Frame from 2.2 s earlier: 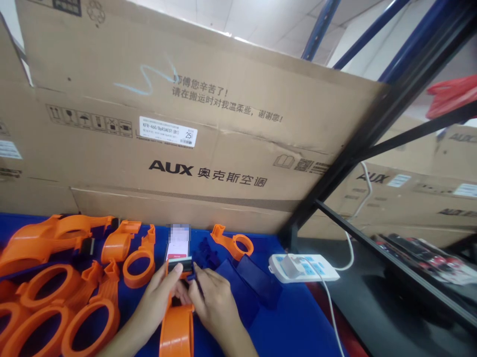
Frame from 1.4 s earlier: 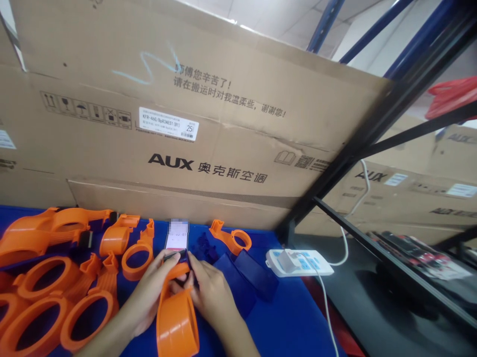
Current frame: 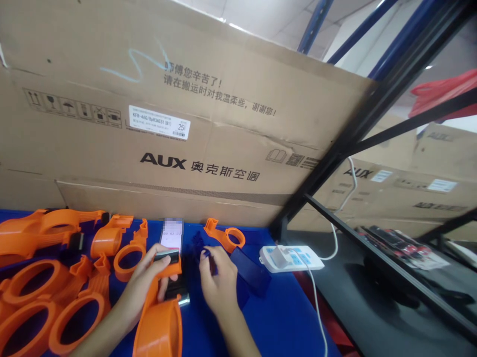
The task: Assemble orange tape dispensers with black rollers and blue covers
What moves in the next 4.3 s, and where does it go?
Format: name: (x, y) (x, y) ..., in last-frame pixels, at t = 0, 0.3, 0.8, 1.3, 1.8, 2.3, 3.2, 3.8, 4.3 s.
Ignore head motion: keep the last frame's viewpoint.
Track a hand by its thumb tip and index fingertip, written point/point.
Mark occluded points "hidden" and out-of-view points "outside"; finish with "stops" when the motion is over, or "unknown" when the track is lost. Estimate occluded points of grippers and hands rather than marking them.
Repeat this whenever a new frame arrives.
orange tape dispenser frame: (159, 312) (161, 308) (164, 309) (167, 315) (123, 301) (121, 298) (157, 318) (128, 308) (117, 297)
black roller: (167, 258) (163, 253) (166, 256) (170, 263) (193, 255) (169, 288) hidden hidden hidden
silver metal blade: hidden hidden hidden hidden hidden hidden (177, 259) (212, 238) hidden
left hand: (172, 255)/(173, 261) (168, 250)/(169, 253) (172, 253)/(174, 255) (179, 259)/(178, 261) (130, 234)/(144, 231) (126, 233)/(133, 234) (178, 262)/(179, 269) (145, 238)/(152, 255) (119, 231)/(132, 240)
right hand: (205, 254)/(198, 253) (214, 246)/(209, 239) (213, 244)/(211, 236) (182, 272)/(177, 255) (194, 262)/(191, 253) (168, 294)/(167, 286) (184, 264)/(182, 256) (215, 244)/(214, 247) (158, 314)/(158, 316)

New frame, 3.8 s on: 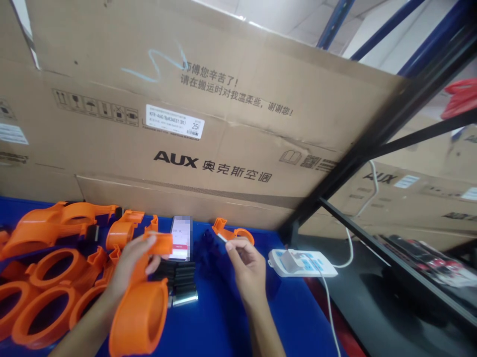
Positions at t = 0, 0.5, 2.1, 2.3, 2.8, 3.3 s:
orange tape dispenser frame: (142, 299) (132, 288) (172, 306) (188, 304) (143, 312) hidden
left hand: (158, 234)/(164, 250) (134, 226)/(146, 234) (183, 255)/(189, 248) (191, 269)/(195, 252) (148, 270)/(156, 275) unknown
right hand: (225, 244)/(225, 247) (169, 308)/(168, 310) (192, 273)/(191, 261) (200, 263)/(200, 262) (223, 249)/(210, 250) (215, 251)/(204, 259)

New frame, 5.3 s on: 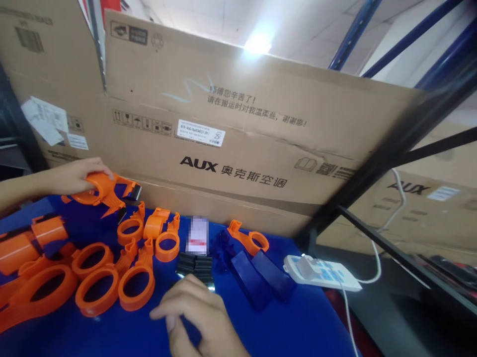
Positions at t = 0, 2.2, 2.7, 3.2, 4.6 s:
orange tape dispenser with roller: hidden (231, 269) (227, 273) (227, 274) (221, 278)
orange tape dispenser with blue cover: hidden hidden hidden (120, 304) (114, 320)
orange tape dispenser with roller: (127, 205) (127, 205) (127, 205) (127, 205) (97, 211)
blue plastic cover: hidden (246, 235) (242, 236) (239, 236) (231, 244)
right hand: (169, 310)/(147, 315) (253, 237)/(236, 231) (248, 236)/(229, 232) (246, 238)/(232, 232) (241, 240)/(232, 234)

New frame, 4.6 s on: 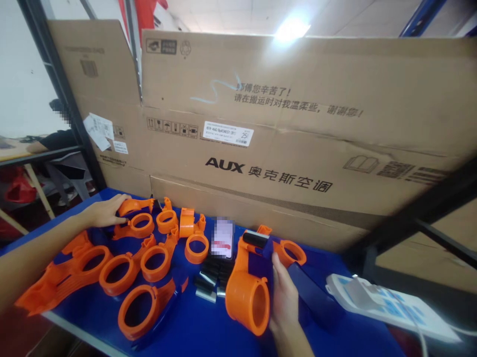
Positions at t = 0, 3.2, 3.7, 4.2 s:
orange tape dispenser with roller: (248, 288) (224, 324) (206, 319) (185, 312)
orange tape dispenser with blue cover: (147, 307) hidden hidden (156, 291)
blue plastic cover: (261, 252) (240, 303) (223, 284) (190, 265)
right hand: (273, 249)/(261, 241) (248, 294)/(230, 276) (232, 279)/(221, 270) (196, 265)/(194, 263)

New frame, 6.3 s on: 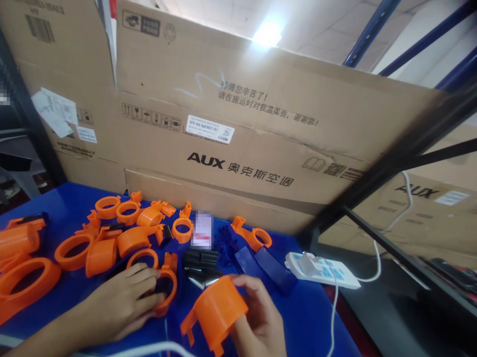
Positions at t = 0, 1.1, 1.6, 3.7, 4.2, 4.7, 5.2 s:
orange tape dispenser with roller: (216, 312) (226, 255) (210, 255) (200, 273) (203, 273) (203, 279) (183, 281)
blue plastic cover: hidden hidden (226, 235) (192, 240) (257, 257) (252, 270) hidden
right hand: (229, 297)/(231, 285) (234, 251)/(232, 243) (238, 241)/(242, 220) (227, 242)/(231, 259) (270, 244)/(264, 240) (276, 253)/(271, 243) (266, 239)/(258, 236)

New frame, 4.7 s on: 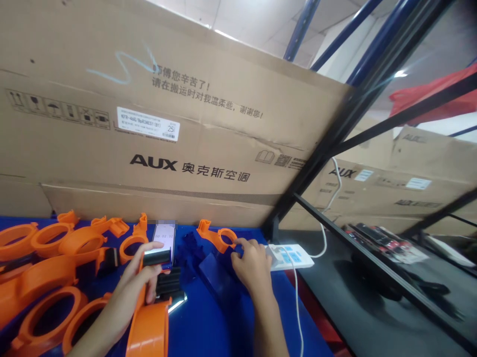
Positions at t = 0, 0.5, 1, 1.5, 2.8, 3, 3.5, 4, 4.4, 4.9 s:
orange tape dispenser with roller: (149, 315) (122, 327) (135, 300) (144, 321) (157, 311) (155, 311) (157, 314) (154, 315) (148, 317) (152, 319)
left hand: (160, 261)/(164, 245) (143, 270)/(146, 251) (152, 241)/(159, 230) (163, 258)/(165, 253) (167, 261)/(168, 262) (164, 258)/(167, 259) (162, 255)/(165, 256) (162, 257)/(160, 263) (161, 256)/(159, 262) (163, 260)/(161, 266)
right hand: (239, 252)/(234, 242) (226, 241)/(219, 239) (172, 283)/(167, 276) (170, 274)/(169, 254) (176, 274)/(173, 248) (173, 273)/(171, 246) (175, 277)/(169, 249) (172, 279)/(166, 254) (171, 276)/(165, 251) (173, 276)/(168, 255)

